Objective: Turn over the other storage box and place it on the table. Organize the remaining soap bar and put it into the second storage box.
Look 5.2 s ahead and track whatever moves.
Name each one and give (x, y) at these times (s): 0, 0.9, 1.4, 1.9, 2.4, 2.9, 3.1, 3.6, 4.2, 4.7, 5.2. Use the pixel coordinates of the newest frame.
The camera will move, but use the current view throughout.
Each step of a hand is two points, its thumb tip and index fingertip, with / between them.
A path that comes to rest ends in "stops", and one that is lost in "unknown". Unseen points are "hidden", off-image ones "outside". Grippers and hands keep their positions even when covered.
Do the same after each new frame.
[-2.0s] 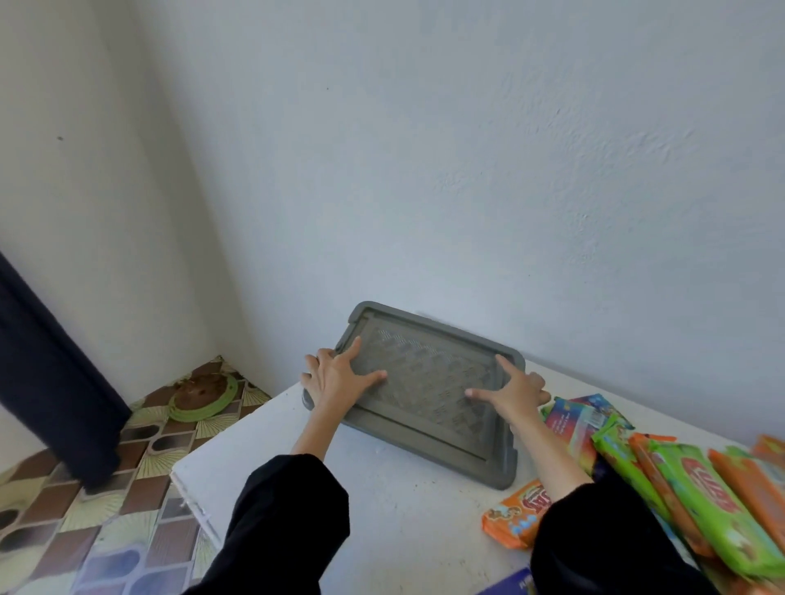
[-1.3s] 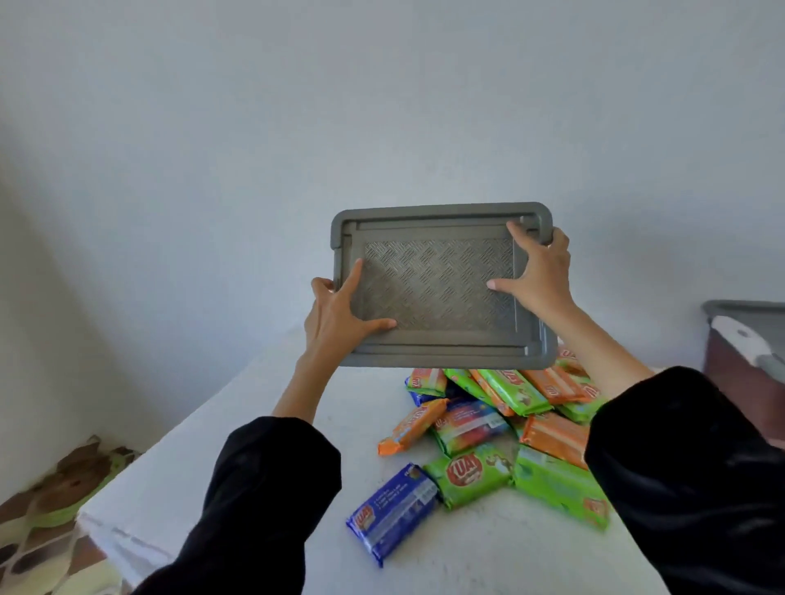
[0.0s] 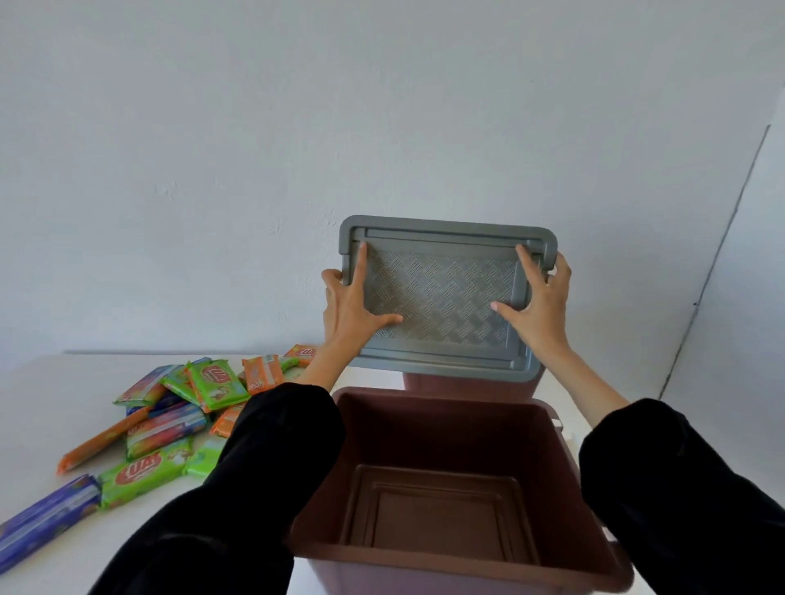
grey plastic box lid: (445, 298) (431, 369) (429, 369) stops
blue wrapped soap bar: (43, 521) (43, 521) (43, 521) (43, 521) (44, 515) (54, 534) (56, 533) (62, 529) (354, 422) (414, 478) (408, 487)
green wrapped soap bar: (206, 456) (206, 456) (206, 456) (206, 456) (224, 467) (219, 497) (224, 499) (222, 471) (458, 413) (491, 472) (480, 475)
left hand: (405, 319)/(361, 241) (390, 386)/(361, 323) (374, 371)/(361, 327) (219, 378)/(210, 340) (79, 519)/(63, 483) (59, 554)/(60, 506) (72, 550)/(70, 498) (88, 528)/(84, 483) (368, 447)/(380, 387) (425, 500)/(432, 442) (413, 510)/(429, 452)
right hand: (489, 300)/(519, 244) (471, 370)/(490, 323) (481, 367)/(492, 326) (306, 355)/(311, 309) (170, 514)/(186, 448) (200, 553)/(193, 489) (177, 518)/(178, 452) (181, 506)/(166, 449) (442, 451)/(411, 376) (503, 513)/(465, 450) (493, 506)/(459, 457)

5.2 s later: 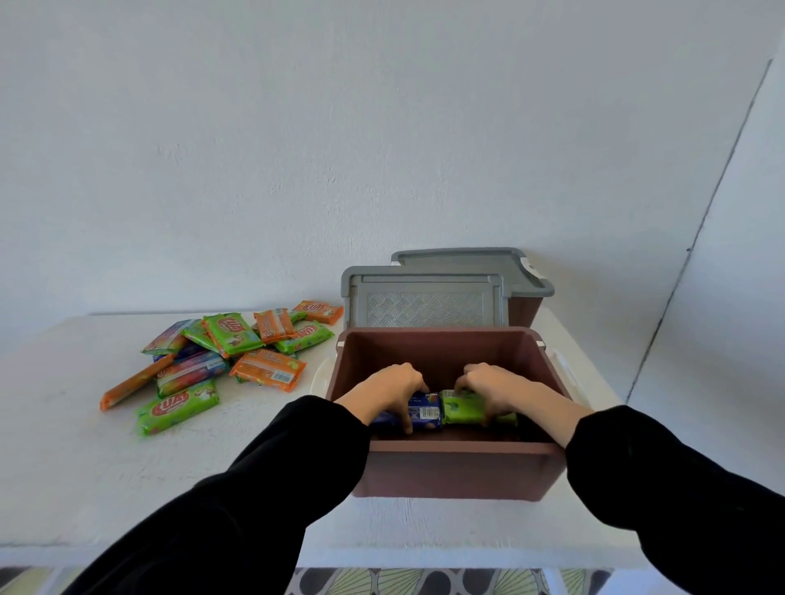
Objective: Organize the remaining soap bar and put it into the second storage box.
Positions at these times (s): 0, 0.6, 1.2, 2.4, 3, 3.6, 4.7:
green wrapped soap bar: (476, 409) (478, 409) hidden (486, 427) stops
orange wrapped soap bar: (137, 382) (137, 382) hidden (219, 318) (411, 381) (411, 403) (408, 411)
orange wrapped soap bar: (267, 369) (267, 369) (267, 369) (320, 305) (483, 392) (479, 403) hidden
left hand: (412, 430)/(427, 384) (425, 410)/(430, 373) (169, 353)/(174, 335) (227, 317)/(234, 297) (418, 393)/(434, 367) (421, 408)/(444, 374) (221, 303)/(222, 294)
right hand: (483, 425)/(454, 387) (463, 411)/(447, 376) (238, 348)/(232, 322) (312, 323)/(310, 289) (477, 414)/(455, 366) (483, 415)/(455, 374) (262, 305)/(258, 286)

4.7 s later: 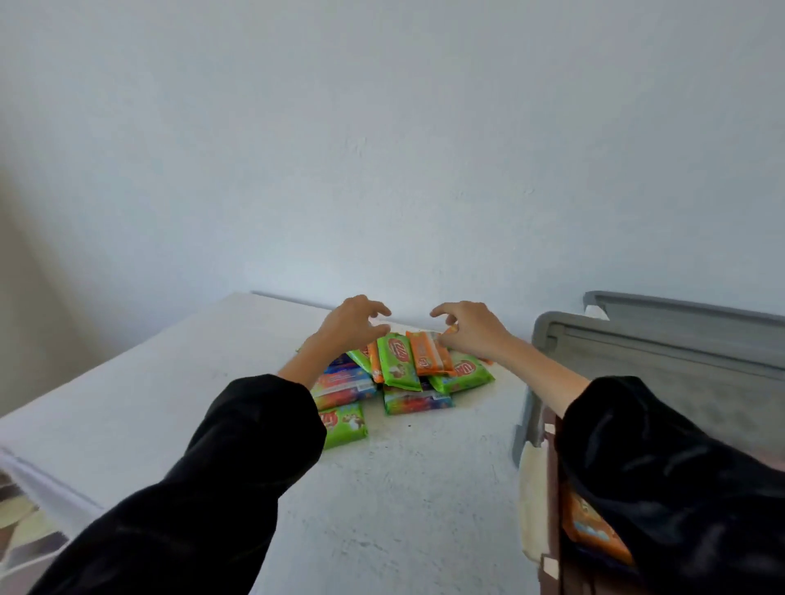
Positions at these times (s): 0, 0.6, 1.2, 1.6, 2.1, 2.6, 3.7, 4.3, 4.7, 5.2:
rainbow wrapped soap bar: hidden (329, 333) (317, 342) (373, 302) (645, 454) (666, 550) (657, 555) stops
orange wrapped soap bar: (429, 352) (432, 356) (440, 358) (472, 308) (782, 488) (780, 585) outside stops
rainbow wrapped soap bar: (343, 389) (343, 389) (343, 389) (343, 389) (343, 389) (343, 389) (343, 389) (343, 389) (346, 390) (350, 365)
green wrapped soap bar: (397, 361) (397, 361) (397, 361) (397, 361) (397, 361) (397, 361) hidden (399, 364) (402, 365) (427, 334)
left hand: (390, 326)/(389, 313) (338, 346)/(324, 345) (325, 358)/(316, 336) (373, 325)/(374, 288) (617, 462)/(639, 411) (652, 561)/(690, 510) (488, 363)/(493, 339) (349, 390)/(346, 366) (356, 399)/(350, 368) (360, 376)/(355, 345)
right hand: (436, 339)/(430, 313) (407, 353)/(417, 330) (414, 360)/(422, 330) (454, 323)/(454, 282) (769, 515)/(699, 400) outside/(705, 509) (544, 384)/(531, 344) (375, 372)/(390, 337) (388, 377)/(391, 339) (420, 357)/(414, 307)

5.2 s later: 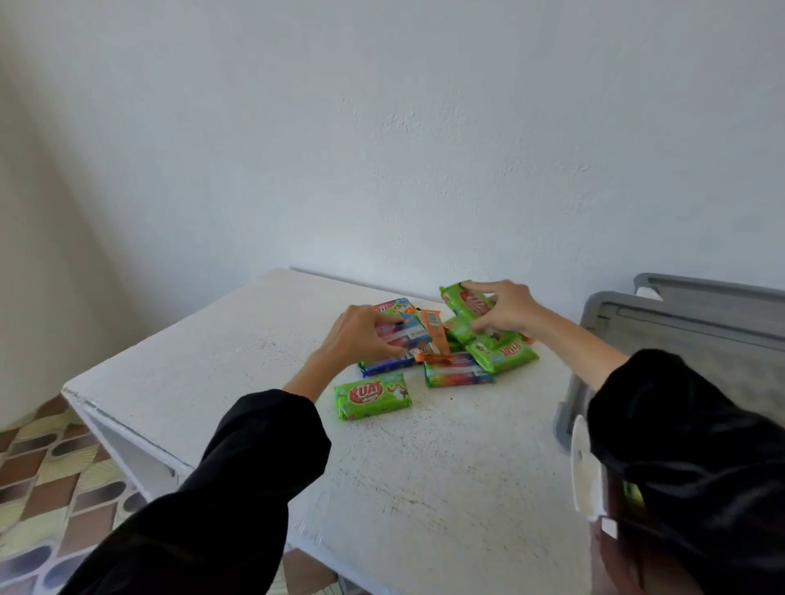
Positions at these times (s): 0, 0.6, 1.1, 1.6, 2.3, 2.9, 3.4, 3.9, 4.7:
rainbow wrapped soap bar: (399, 337) (693, 449) (699, 492) (706, 501) hidden hidden hidden (695, 506) (695, 506)
green wrapped soap bar: (476, 309) outside outside outside hidden hidden hidden outside outside
blue wrapped soap bar: (370, 332) (370, 332) (370, 332) (370, 332) (370, 332) (372, 333) (344, 336) (460, 309) (696, 480)
orange wrapped soap bar: (432, 335) (432, 335) (432, 335) (432, 335) (432, 335) (426, 335) (439, 326) (560, 327) outside
left hand: (409, 348)/(403, 319) (715, 477)/(720, 422) (719, 520)/(742, 478) (747, 491)/(757, 469) (389, 313)/(385, 294) (376, 338)/(370, 317) (346, 337)/(335, 320) (457, 327)/(457, 293) (718, 510)/(729, 459)
right hand: (469, 332)/(463, 283) outside/(773, 399) outside outside/(770, 443) (457, 320)/(453, 286) (409, 345)/(420, 307) (423, 340)/(429, 296) (550, 350)/(525, 285) outside

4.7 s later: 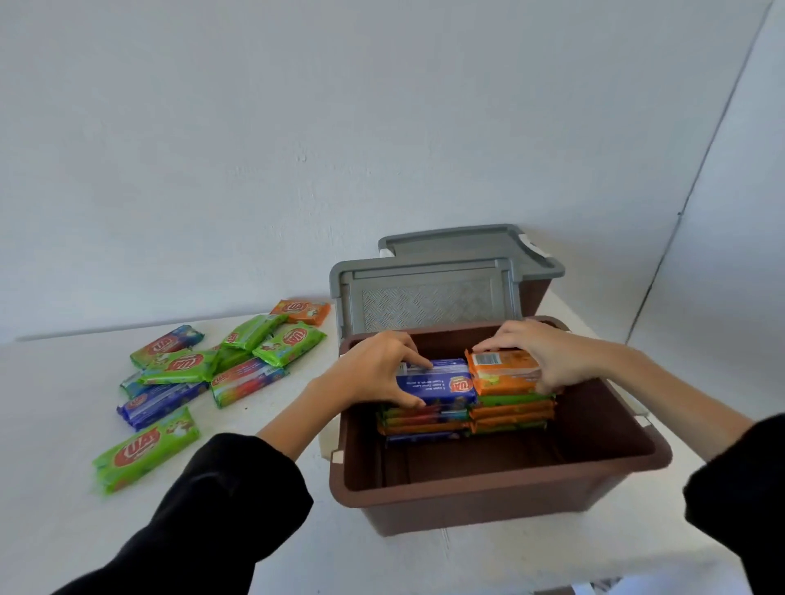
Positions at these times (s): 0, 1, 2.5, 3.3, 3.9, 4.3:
green wrapped soap bar: hidden (183, 363) (379, 353) (457, 471) (445, 471) (445, 471)
green wrapped soap bar: hidden (284, 343) (477, 330) (508, 463) (510, 444) (510, 444)
left hand: (429, 399)/(435, 360) (197, 370)/(194, 328) (409, 378)/(412, 316) (461, 481)/(479, 397) (458, 395)/(448, 382) (222, 324)/(211, 306)
right hand: (531, 391)/(472, 346) (266, 333)/(237, 310) (463, 369)/(429, 302) (519, 466)/(483, 425) (458, 385)/(438, 364) (266, 317)/(242, 291)

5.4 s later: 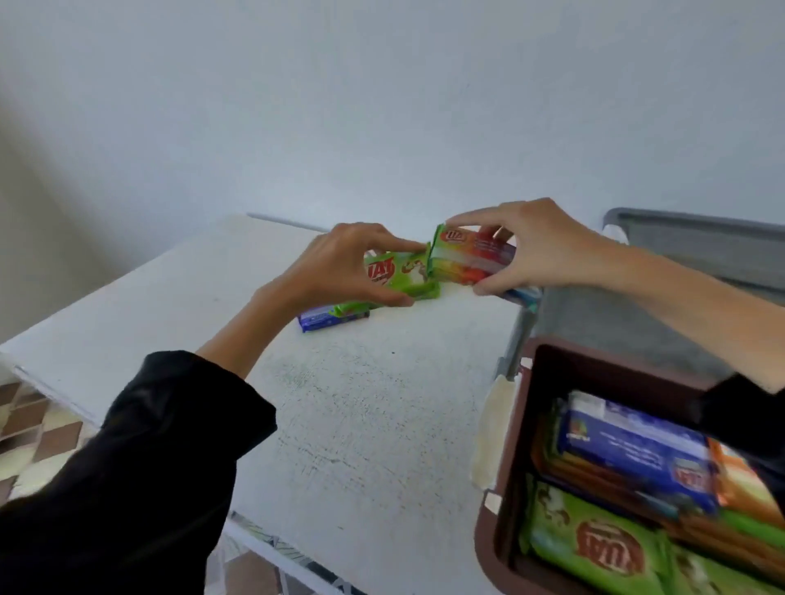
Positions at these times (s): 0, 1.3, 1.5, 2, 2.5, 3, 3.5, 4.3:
green wrapped soap bar: (390, 277) (645, 578) (640, 573) (610, 535) stops
rainbow wrapped soap bar: (481, 263) outside outside outside stops
rainbow wrapped soap bar: (337, 283) (337, 283) (337, 283) (337, 283) (337, 283) (334, 289) (323, 291) (516, 272)
green wrapped soap bar: (419, 276) (419, 276) (419, 276) (419, 276) (419, 276) (419, 284) (432, 293) (662, 315)
left hand: (421, 303)/(430, 247) (652, 582)/(681, 542) (631, 577)/(667, 547) (475, 249)/(481, 232) (347, 288)/(343, 269) (350, 294)/(344, 268) (333, 301)/(330, 273) (532, 304)/(558, 242)
right hand: (467, 291)/(439, 223) outside/(686, 525) outside/(687, 529) (535, 278)/(516, 236) (427, 292)/(395, 253) (431, 295)/(399, 267) (418, 313)/(401, 271) (607, 341)/(589, 246)

